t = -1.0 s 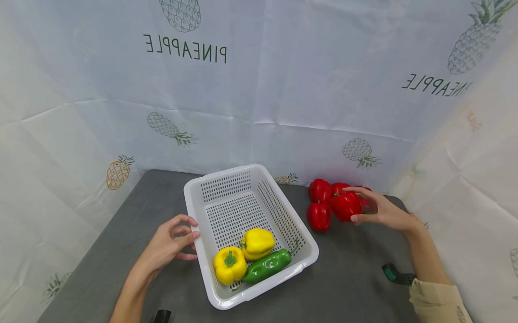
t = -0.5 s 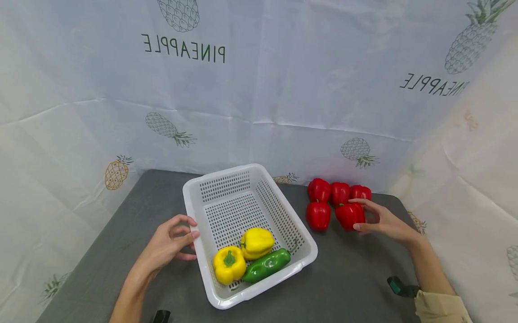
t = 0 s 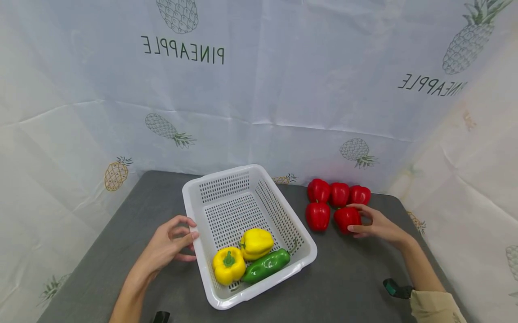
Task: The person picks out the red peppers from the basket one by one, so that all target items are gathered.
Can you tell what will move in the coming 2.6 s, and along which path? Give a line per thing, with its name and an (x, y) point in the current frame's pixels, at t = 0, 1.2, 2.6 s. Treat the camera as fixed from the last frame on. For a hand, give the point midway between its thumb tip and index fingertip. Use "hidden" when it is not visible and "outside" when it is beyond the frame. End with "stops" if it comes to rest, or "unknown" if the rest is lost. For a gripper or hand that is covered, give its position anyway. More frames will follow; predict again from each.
white plastic basket: (245, 230) (245, 230) (241, 218)
left hand: (195, 232) (196, 237) (192, 218)
right hand: (351, 220) (347, 221) (365, 221)

